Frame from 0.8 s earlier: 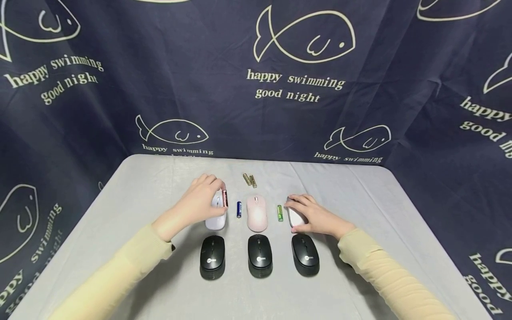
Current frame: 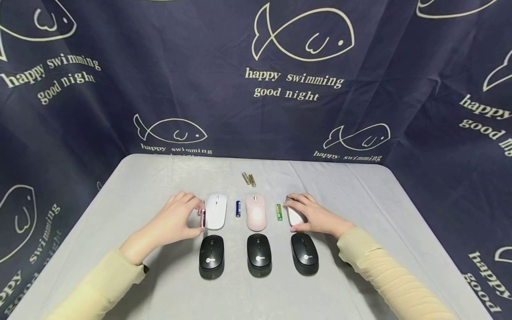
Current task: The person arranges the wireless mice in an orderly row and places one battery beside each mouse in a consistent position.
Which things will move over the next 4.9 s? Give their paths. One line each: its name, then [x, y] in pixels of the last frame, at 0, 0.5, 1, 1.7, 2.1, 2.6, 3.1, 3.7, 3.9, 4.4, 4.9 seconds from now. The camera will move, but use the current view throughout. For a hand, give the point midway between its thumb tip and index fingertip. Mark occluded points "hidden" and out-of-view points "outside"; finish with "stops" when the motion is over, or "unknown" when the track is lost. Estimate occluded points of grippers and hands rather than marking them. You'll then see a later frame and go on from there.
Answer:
red battery: [202, 219] [196, 234] [194, 241] stops
left hand: [206, 221] [199, 235] [197, 244] [196, 246] [196, 246] [201, 231] [210, 210] [224, 187] [229, 181] [237, 171] [243, 168]

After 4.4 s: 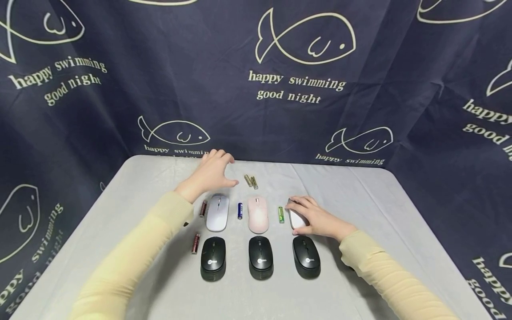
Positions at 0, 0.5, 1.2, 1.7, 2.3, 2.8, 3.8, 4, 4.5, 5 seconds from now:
left hand: [240, 173] [245, 170] [249, 172] [251, 176] [250, 181] [252, 183] [251, 181] stops

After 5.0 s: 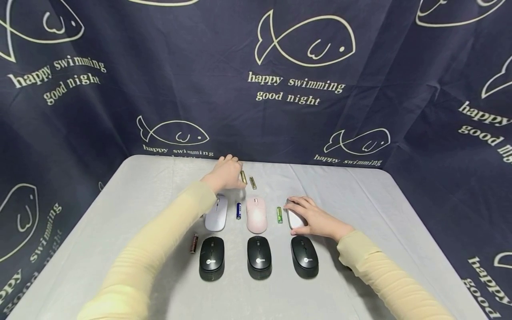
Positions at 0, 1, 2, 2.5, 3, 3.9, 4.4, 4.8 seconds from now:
gold battery: [243, 178] [247, 188] [243, 213] [240, 229] [239, 242] [238, 248] stops
left hand: [247, 178] [251, 191] [245, 216] [242, 233] [242, 245] [242, 252] stops

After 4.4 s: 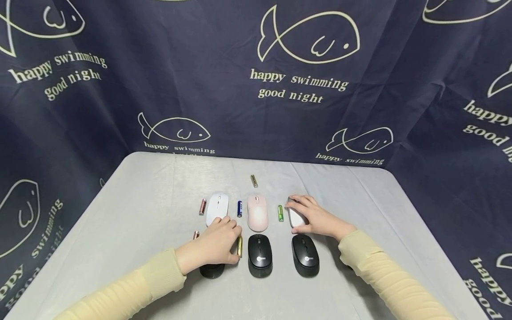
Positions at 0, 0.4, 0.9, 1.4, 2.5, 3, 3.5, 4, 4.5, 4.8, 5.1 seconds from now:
left hand: [243, 251] [243, 250] [247, 235] [252, 210] [263, 180] [264, 174] [263, 176] [261, 177] [259, 180] stops

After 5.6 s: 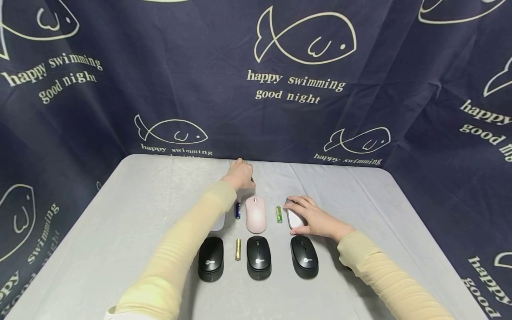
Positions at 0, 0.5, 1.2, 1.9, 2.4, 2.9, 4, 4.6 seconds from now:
gold battery: [252, 180] [251, 177] [256, 175] [263, 189] [270, 205] [278, 223] [286, 253] [287, 255]
left hand: [256, 181] [255, 179] [262, 176] [268, 190] [275, 206] [282, 223] [294, 250] [294, 253]

